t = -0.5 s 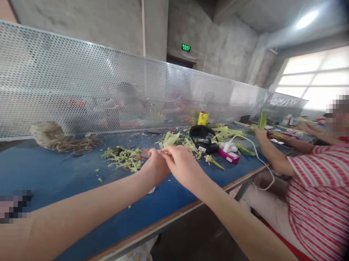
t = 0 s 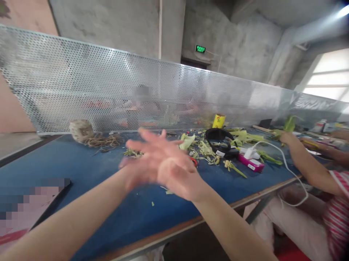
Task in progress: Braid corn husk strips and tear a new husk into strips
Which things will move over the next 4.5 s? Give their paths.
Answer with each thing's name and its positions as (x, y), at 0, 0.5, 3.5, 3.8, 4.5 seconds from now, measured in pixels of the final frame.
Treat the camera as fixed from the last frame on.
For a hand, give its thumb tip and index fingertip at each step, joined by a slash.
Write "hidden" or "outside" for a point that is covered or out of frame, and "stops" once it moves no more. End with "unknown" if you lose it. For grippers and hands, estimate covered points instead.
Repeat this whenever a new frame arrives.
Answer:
left hand: (173, 158)/(178, 149) (164, 131)/(188, 140) unknown
right hand: (168, 151)/(153, 132) (201, 135)/(187, 129) (209, 145)/(178, 145) (203, 146)/(172, 147) unknown

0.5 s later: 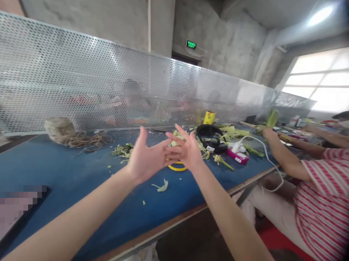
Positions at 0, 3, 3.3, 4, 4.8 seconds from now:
right hand: (191, 133)/(177, 127) (198, 143)/(168, 144) (192, 144)/(161, 147) unknown

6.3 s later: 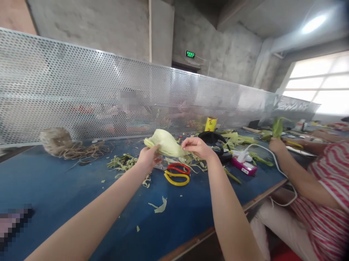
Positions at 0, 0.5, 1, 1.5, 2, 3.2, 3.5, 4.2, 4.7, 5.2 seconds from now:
stack of pale green corn husks: (165, 144) (167, 145) (169, 149) (168, 150) (169, 154) (173, 152) (173, 152) (173, 153) (172, 154) (175, 151)
left hand: (160, 143)/(160, 144) (169, 152)/(162, 146) (162, 156)/(162, 154) (160, 160)/(162, 156) (164, 161)/(165, 159) (166, 160)/(164, 157) (166, 161)/(163, 157) (166, 161)/(163, 159) (161, 160)/(160, 158) (166, 157)/(162, 155)
right hand: (184, 149)/(183, 149) (174, 145)/(176, 141) (177, 145)/(174, 140) (176, 145)/(172, 139) (165, 145)/(161, 141) (173, 141)/(168, 138) (176, 139)/(170, 136) (174, 141)/(170, 135) (176, 141)/(172, 135) (178, 141)/(174, 138)

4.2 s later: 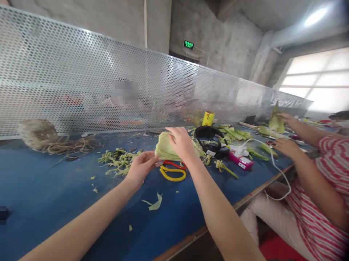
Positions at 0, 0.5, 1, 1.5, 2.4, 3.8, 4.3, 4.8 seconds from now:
stack of pale green corn husks: (168, 148) (168, 149) (170, 146) (173, 143) (176, 144) (183, 147) (187, 147) (188, 148)
left hand: (161, 156)/(158, 154) (156, 156)/(154, 153) (161, 153)/(157, 151) (165, 150)/(161, 147) (169, 144)/(168, 143) (169, 151)/(169, 146) stops
right hand: (170, 135)/(165, 129) (172, 135)/(168, 130) (174, 135)/(170, 133) (178, 136)/(176, 133) (185, 134)/(182, 133) (171, 151)/(172, 147) stops

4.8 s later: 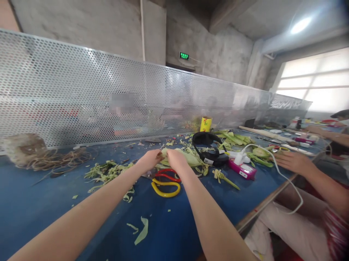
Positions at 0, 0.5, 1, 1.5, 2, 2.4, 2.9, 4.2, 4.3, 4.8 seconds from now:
stack of pale green corn husks: (183, 157) (181, 157) (173, 159) (173, 157) (175, 158) (179, 159) stops
single pale green corn husk: hidden hidden hidden hidden (172, 144) (173, 143) (172, 143) (191, 138) (190, 137) (185, 135)

